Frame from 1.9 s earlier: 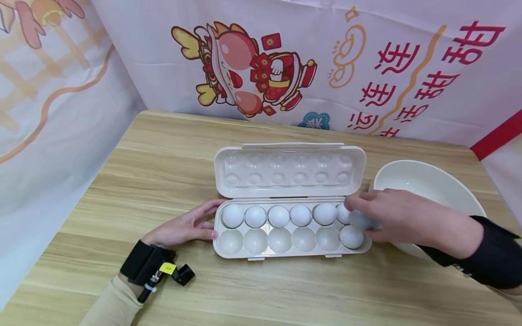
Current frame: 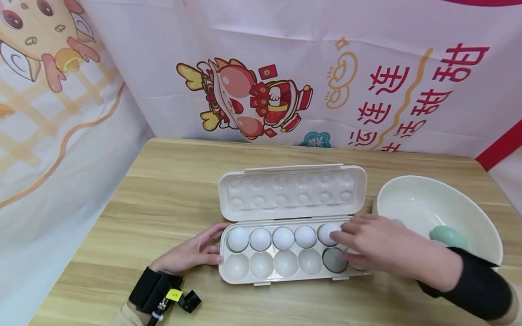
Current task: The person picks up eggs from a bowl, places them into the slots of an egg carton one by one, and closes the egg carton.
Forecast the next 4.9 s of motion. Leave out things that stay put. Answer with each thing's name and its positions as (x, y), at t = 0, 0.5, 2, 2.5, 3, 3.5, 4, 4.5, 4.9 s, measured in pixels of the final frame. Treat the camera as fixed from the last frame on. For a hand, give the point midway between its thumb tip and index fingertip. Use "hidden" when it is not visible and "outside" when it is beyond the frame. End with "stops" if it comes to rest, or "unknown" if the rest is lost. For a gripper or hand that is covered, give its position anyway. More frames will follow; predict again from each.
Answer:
grey egg: (397, 224) (397, 224) (392, 223) (390, 218) (392, 213) (400, 204) (410, 197) (407, 199) (409, 204)
right hand: (333, 248) (379, 217) (377, 229) (373, 222) (376, 218) (383, 207) (394, 199) (392, 200) (393, 206)

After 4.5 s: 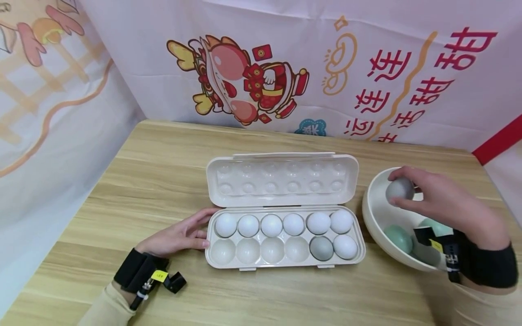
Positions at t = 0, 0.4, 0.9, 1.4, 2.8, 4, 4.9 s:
grey egg: (400, 192) (401, 196) (395, 200) (382, 204) (342, 209) (312, 220) (293, 241)
right hand: (385, 192) (385, 198) (379, 203) (367, 208) (327, 213) (299, 225) (283, 243)

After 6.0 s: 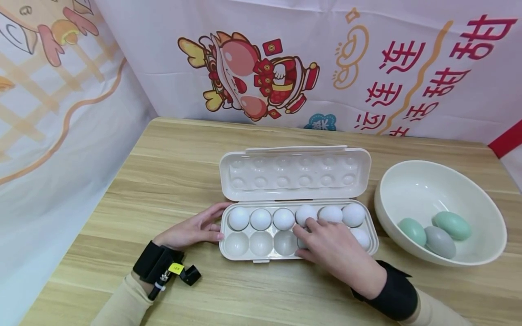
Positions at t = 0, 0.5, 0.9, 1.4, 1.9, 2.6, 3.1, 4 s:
right hand: (295, 240) (295, 240) (298, 240) (308, 238) (344, 226) (376, 226) (395, 232) (418, 237)

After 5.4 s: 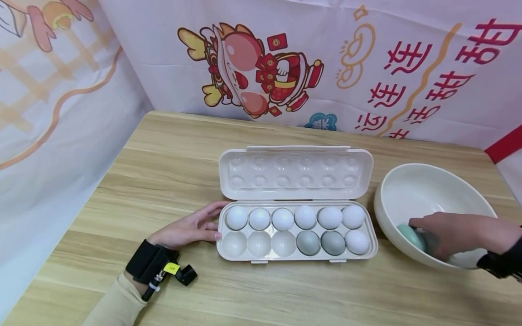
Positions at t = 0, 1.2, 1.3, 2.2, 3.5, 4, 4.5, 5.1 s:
grey egg: (429, 241) (430, 238) (428, 235) (423, 222) (409, 195) (393, 198) (378, 201) (357, 204)
right hand: (414, 242) (415, 242) (415, 241) (412, 234) (396, 207) (381, 208) (368, 210) (350, 210)

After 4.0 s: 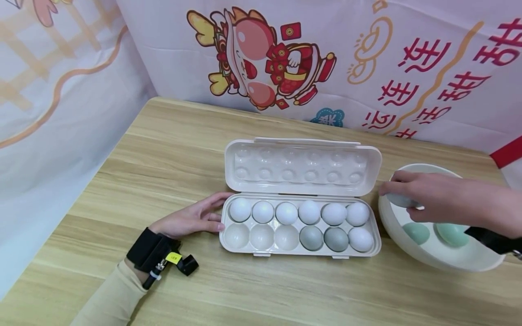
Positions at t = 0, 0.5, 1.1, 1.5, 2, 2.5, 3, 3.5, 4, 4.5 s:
grey egg: (401, 198) (387, 200) (366, 202) (353, 209) (336, 215) (326, 220) hidden hidden hidden hidden
right hand: (387, 207) (374, 209) (356, 208) (344, 213) (331, 216) (322, 222) (312, 223) (302, 219) stops

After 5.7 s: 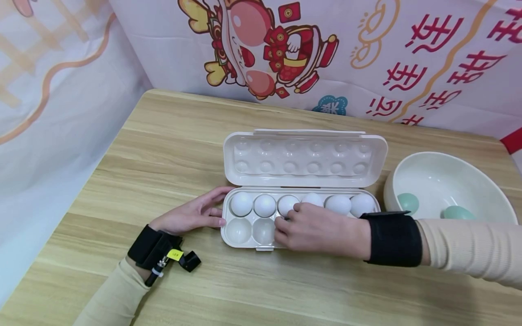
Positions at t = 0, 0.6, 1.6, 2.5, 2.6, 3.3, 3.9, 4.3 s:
right hand: (281, 230) (281, 230) (300, 226) (353, 206) (358, 205) (395, 201) (408, 205) (399, 209)

